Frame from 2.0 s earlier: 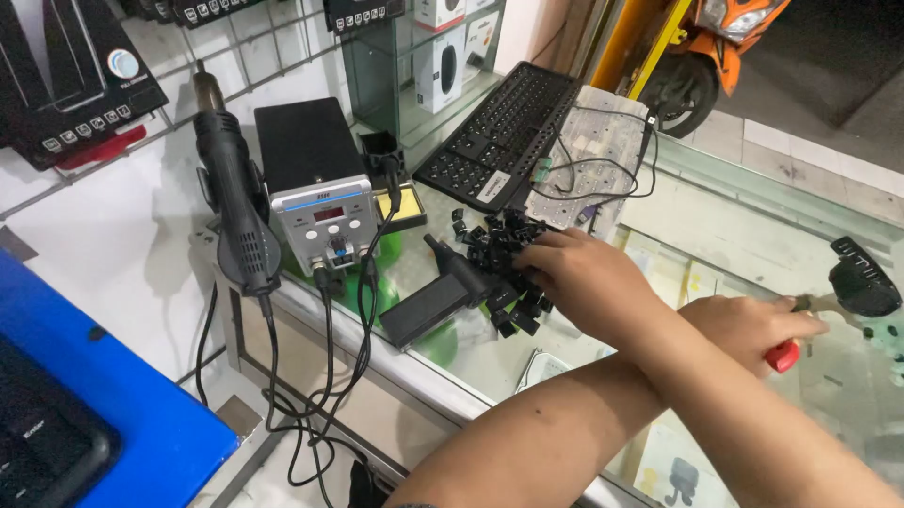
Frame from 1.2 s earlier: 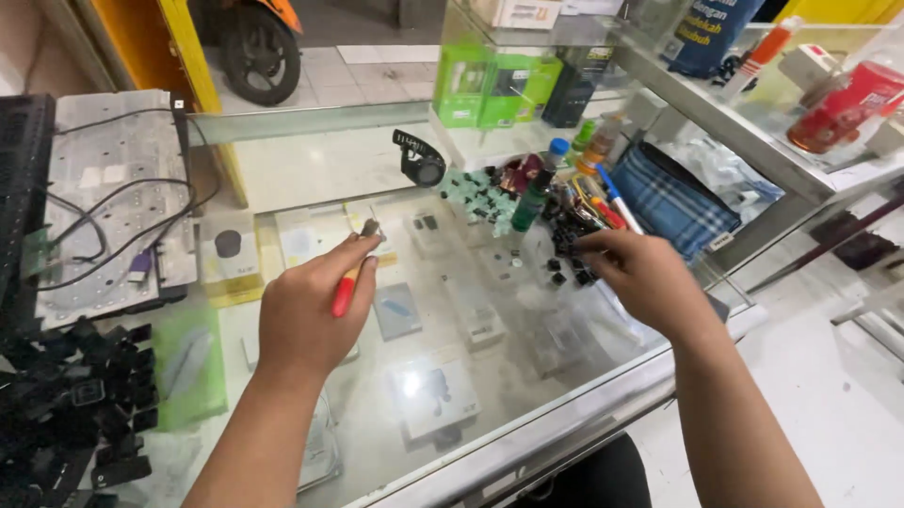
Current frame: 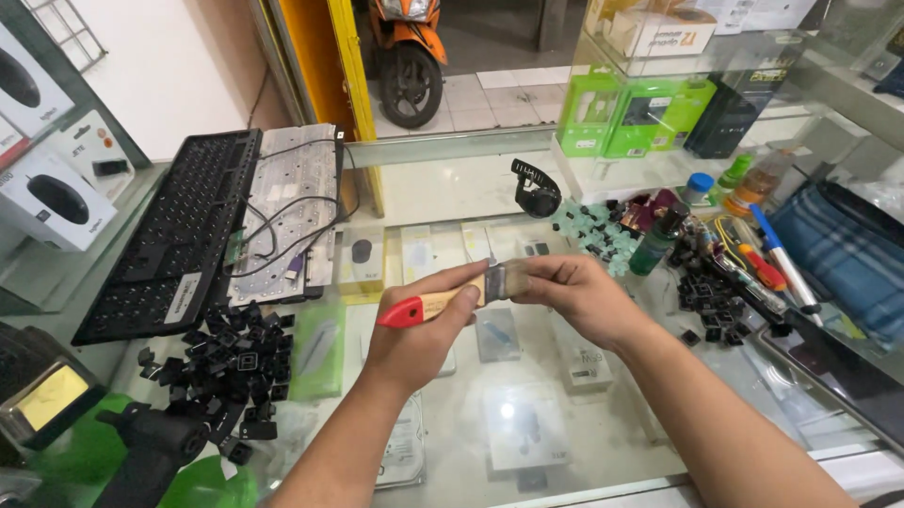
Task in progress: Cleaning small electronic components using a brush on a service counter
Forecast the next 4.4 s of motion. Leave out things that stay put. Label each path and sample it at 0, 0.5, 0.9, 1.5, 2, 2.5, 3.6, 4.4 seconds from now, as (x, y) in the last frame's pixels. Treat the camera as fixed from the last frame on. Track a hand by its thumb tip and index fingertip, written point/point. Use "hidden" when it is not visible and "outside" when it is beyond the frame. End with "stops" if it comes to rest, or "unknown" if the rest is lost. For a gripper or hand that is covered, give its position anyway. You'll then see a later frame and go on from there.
small paintbrush with red-tipped wooden handle: (449, 298) (454, 300) (453, 309) (465, 302) (463, 309) (474, 323) (462, 311) (464, 312)
black keycap: (520, 282) (514, 281) (522, 278) (519, 273) (530, 260) (532, 255) (531, 260) (520, 260)
left hand: (475, 291)/(483, 265) (473, 301)/(485, 274) (484, 300)/(495, 268) (483, 298)/(485, 257) (483, 301)/(494, 265) (500, 314)/(511, 287) (476, 299)/(483, 270) (482, 301)/(494, 273)
right hand: (516, 283)/(498, 262) (521, 292)/(516, 238) (519, 292)/(514, 234) (525, 269)/(508, 253) (542, 258)/(521, 242) (538, 256)/(529, 244) (531, 258)/(523, 254) (528, 263)/(517, 250)

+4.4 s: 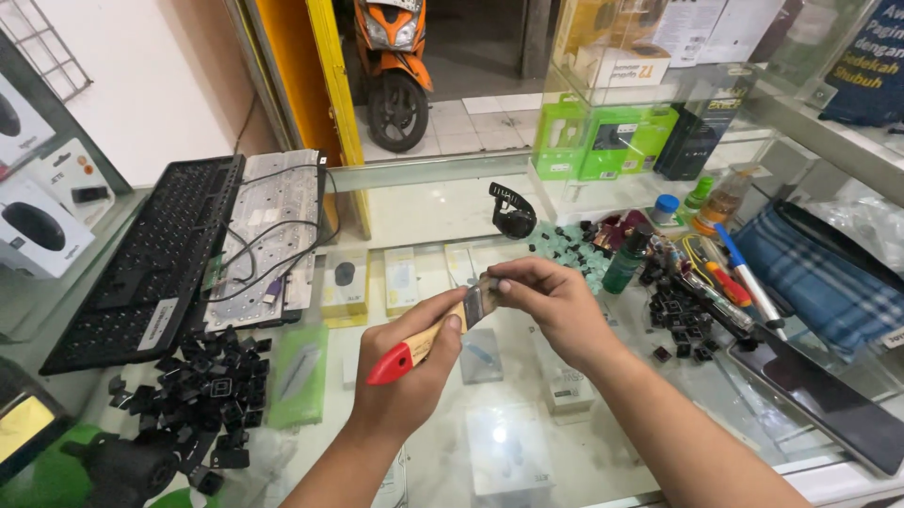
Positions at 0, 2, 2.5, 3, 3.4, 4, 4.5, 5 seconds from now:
small paintbrush with red-tipped wooden handle: (435, 333) (452, 314) (489, 312) (450, 315) (430, 312) (430, 320) (438, 322) (451, 324)
black keycap: (493, 282) (574, 235) (189, 394) hidden hidden hidden hidden hidden
black keycap: hidden hidden hidden hidden hidden (637, 298) (491, 283) (506, 276)
left hand: (452, 323)/(464, 295) (442, 318)/(459, 284) (469, 327)/(502, 285) (448, 320)/(464, 287) (448, 307)/(455, 289) (450, 308)/(462, 290) (460, 315)/(468, 279) (466, 315)/(474, 281)
right hand: (501, 285)/(490, 272) (576, 225)/(567, 226) (208, 396)/(176, 393) (539, 267)/(524, 248) (671, 296)/(658, 287) (630, 319)/(634, 296) (484, 298)/(478, 272) (512, 279)/(505, 260)

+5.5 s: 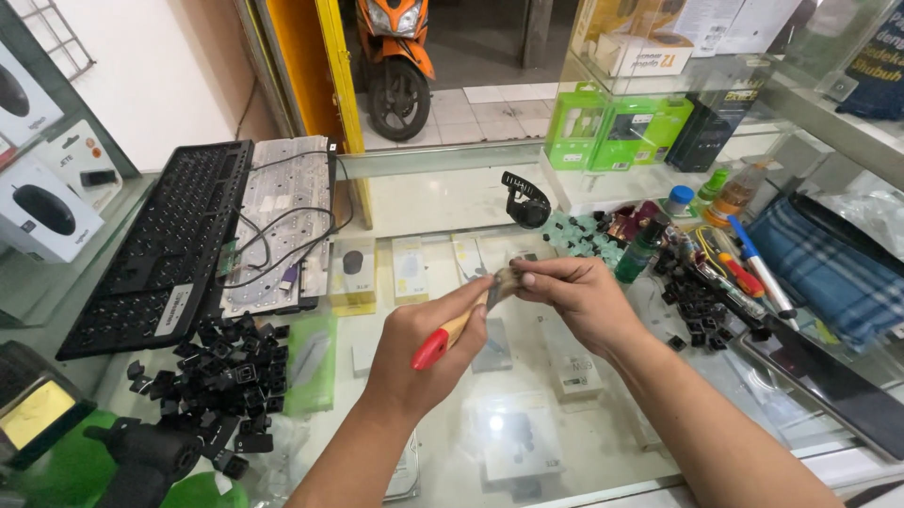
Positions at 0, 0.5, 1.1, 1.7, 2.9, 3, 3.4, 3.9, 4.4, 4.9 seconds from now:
small paintbrush with red-tipped wooden handle: (463, 319) (462, 322) (448, 318) (451, 318) (441, 318) (459, 329) (467, 327) (471, 340) (486, 359) (461, 315)
left hand: (481, 312)/(490, 280) (485, 315)/(491, 284) (470, 306)/(483, 270) (474, 309)/(480, 284) (466, 306)/(480, 274) (485, 319)/(497, 302) (488, 319)/(501, 289) (495, 333)/(512, 308) (500, 332)/(518, 301) (475, 317)/(488, 287)
right hand: (525, 281)/(515, 264) (524, 281)/(514, 265) (523, 281)/(518, 261) (536, 265)/(521, 247) (522, 292)/(528, 224) (528, 288)/(529, 220) (536, 277)/(512, 250) (533, 274)/(507, 253) (523, 282)/(501, 272) (525, 288)/(504, 271)

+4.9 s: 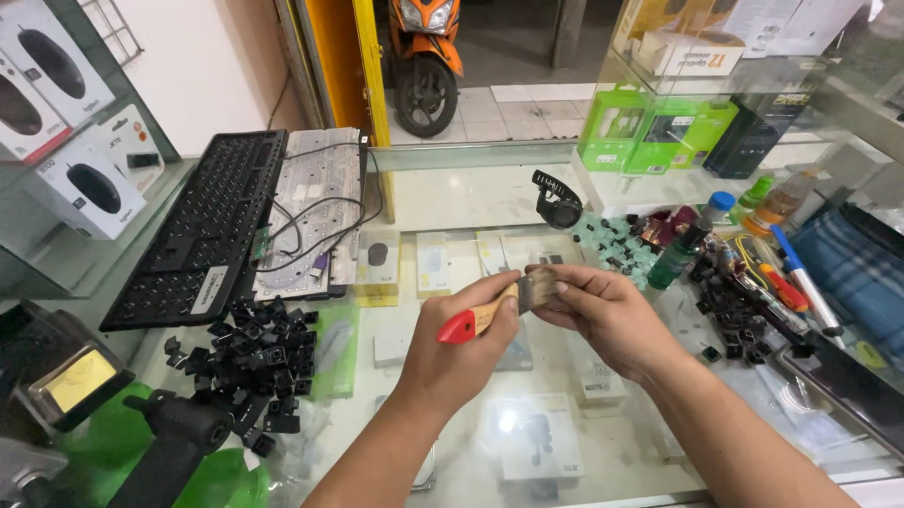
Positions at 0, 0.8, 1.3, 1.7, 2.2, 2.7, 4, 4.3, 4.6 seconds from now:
small paintbrush with red-tipped wooden handle: (492, 310) (489, 293) (506, 295) (489, 297) (463, 301) (460, 302) (487, 306) (497, 313) (503, 317)
black keycap: (552, 286) (578, 258) (247, 368) hidden hidden hidden hidden hidden hidden
black keycap: hidden hidden hidden hidden hidden (761, 345) (552, 263) (554, 265) (555, 271)
left hand: (506, 312)/(521, 283) (486, 307)/(495, 257) (508, 323)/(512, 272) (493, 291)/(506, 274) (477, 296)/(489, 269) (482, 291)/(490, 266) (507, 300)/(519, 262) (518, 307)/(532, 270) (526, 310)/(541, 278)
right hand: (556, 287)/(535, 269) (584, 255)/(564, 237) (252, 368)/(232, 367) (335, 331)/(305, 316) (790, 356)/(779, 330) (757, 359)/(752, 337) (556, 269)/(549, 253) (553, 270)/(547, 253) (553, 274)/(542, 258)

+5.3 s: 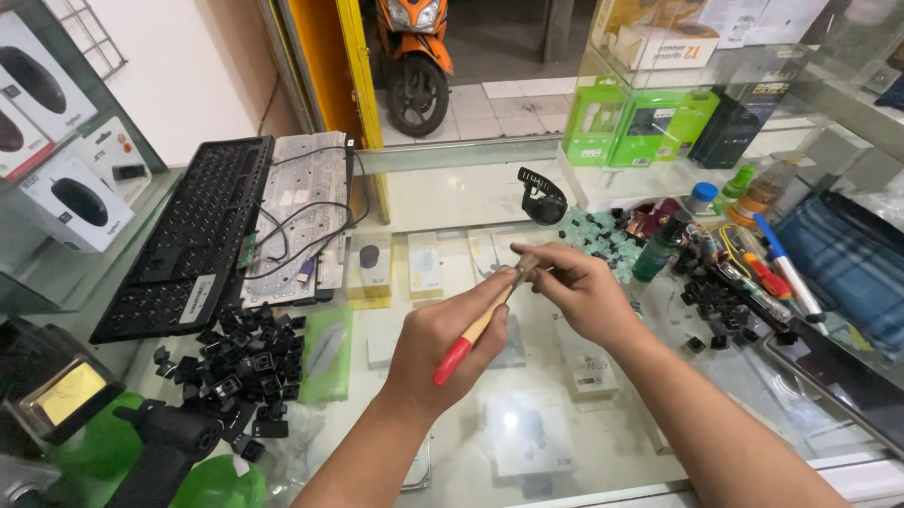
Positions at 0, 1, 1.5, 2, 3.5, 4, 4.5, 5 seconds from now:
small paintbrush with red-tipped wooden handle: (480, 322) (474, 316) (472, 319) (465, 321) (450, 319) (462, 318) (480, 303) (507, 300)
black keycap: (534, 270) (530, 267) (521, 268) (530, 266) (524, 281) (528, 275) (549, 251) (262, 352)
left hand: (503, 308)/(519, 273) (492, 310)/(503, 277) (489, 311)/(502, 282) (487, 309)/(501, 278) (479, 308)/(497, 283) (485, 307)/(504, 278) (485, 318)/(503, 297) (428, 270)/(431, 252)
right hand: (530, 271)/(516, 246) (530, 268)/(519, 253) (531, 270)/(521, 251) (539, 267)/(526, 253) (528, 289)/(527, 218) (532, 282)/(534, 212) (555, 253)/(544, 244) (282, 339)/(263, 327)

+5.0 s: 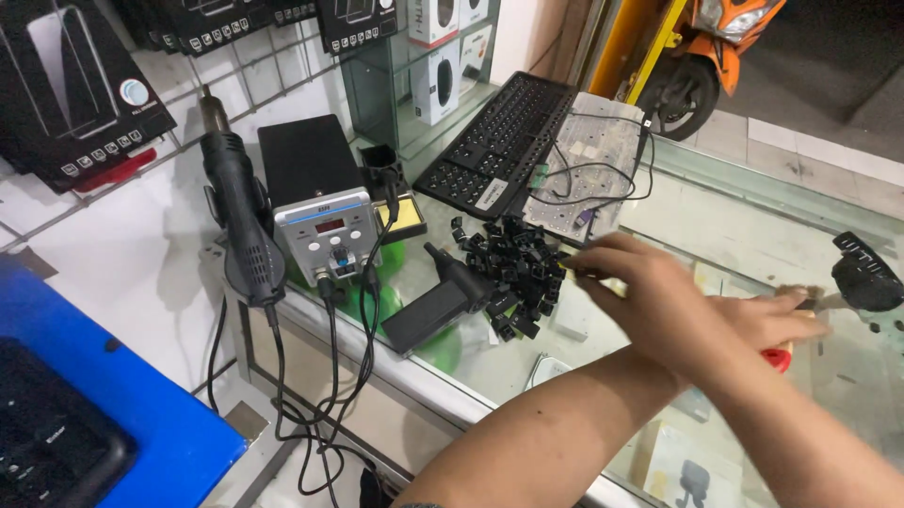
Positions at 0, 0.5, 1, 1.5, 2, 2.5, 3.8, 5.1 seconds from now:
small paintbrush with red-tipped wooden handle: (780, 354) (795, 295) (758, 327) (766, 331) (770, 322) (807, 372) (809, 380) (819, 375)
black keycap: hidden hidden hidden outside (855, 360) (864, 356) (855, 347) (864, 360)
left hand: (700, 279)/(714, 265) (757, 356)/(800, 306) (776, 334)/(816, 325) (789, 340)/(829, 331) (817, 323)/(834, 304) (852, 378)/outside (857, 384)/(866, 365) (858, 380)/(882, 352)
right hand: (601, 268)/(588, 250) (683, 305)/(652, 277) outside outside (852, 350)/(831, 334) (881, 365)/(865, 340) (871, 350)/(844, 337) (861, 352)/(851, 350)

